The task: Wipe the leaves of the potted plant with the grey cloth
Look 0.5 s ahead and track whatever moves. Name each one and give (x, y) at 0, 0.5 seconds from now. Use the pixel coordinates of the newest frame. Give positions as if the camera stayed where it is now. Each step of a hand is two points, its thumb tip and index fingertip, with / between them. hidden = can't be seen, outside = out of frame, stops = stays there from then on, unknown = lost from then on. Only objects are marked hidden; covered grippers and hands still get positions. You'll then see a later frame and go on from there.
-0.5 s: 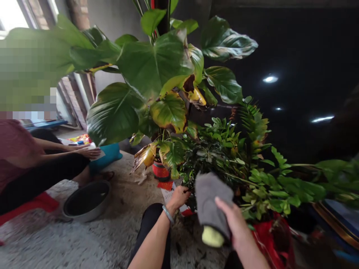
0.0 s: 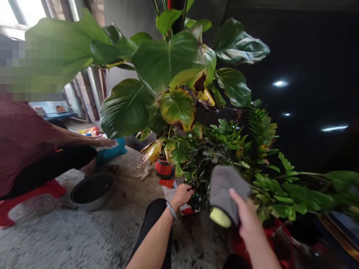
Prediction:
grey cloth with yellow-green underside: (228, 194) (245, 186)
right hand: (232, 193)/(233, 192) (244, 186)/(246, 188)

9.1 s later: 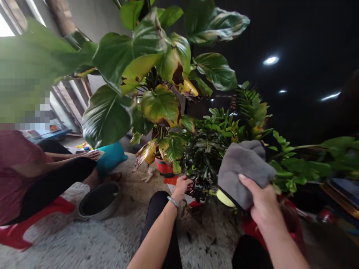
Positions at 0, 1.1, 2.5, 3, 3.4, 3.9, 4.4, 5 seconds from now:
grey cloth with yellow-green underside: (243, 173) (205, 246) (201, 184) (205, 192) (201, 178) (228, 174) (237, 173) (224, 185)
left hand: (195, 181)/(191, 180) (190, 173)/(186, 171) (191, 181)/(189, 182) (193, 178)/(190, 180) unknown
right hand: (239, 178)/(242, 174) (212, 238)/(208, 231) (201, 183)/(204, 179) (205, 188)/(206, 184) (203, 180)/(204, 177) (230, 177)/(230, 175) (237, 176)/(239, 171) (227, 182)/(227, 181)

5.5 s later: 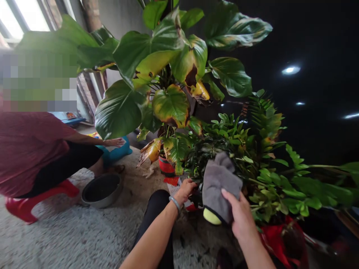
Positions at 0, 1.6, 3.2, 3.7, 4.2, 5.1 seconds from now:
grey cloth with yellow-green underside: (220, 188) (202, 201) hidden hidden (259, 210) (207, 225)
right hand: (223, 191)/(225, 187) (204, 193)/(205, 188) unknown

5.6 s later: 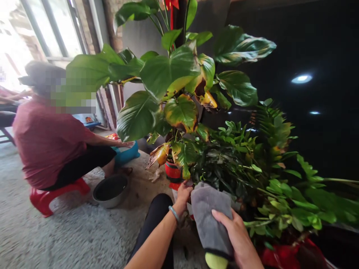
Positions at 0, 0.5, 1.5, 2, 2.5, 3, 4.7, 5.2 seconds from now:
grey cloth with yellow-green underside: (212, 222) (208, 206) (233, 230) (222, 214) (206, 218) (225, 220) (223, 221) (221, 225)
left hand: (196, 187)/(193, 179) (200, 182)/(197, 186) (197, 199)/(194, 195) (229, 231)/(223, 209) (201, 228)/(198, 217) (233, 217)/(226, 206) (222, 216)/(222, 204) (223, 218)/(222, 206)
right hand: (214, 207)/(213, 205) (208, 190)/(209, 186) (236, 214)/(233, 211) (229, 221)/(225, 214) (248, 186)/(245, 186) (237, 199)/(240, 206) unknown

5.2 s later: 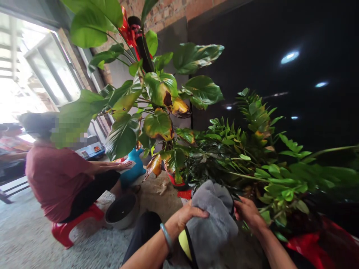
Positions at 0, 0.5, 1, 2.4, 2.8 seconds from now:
grey cloth with yellow-green underside: (209, 221) (209, 226) hidden (173, 179) (185, 215)

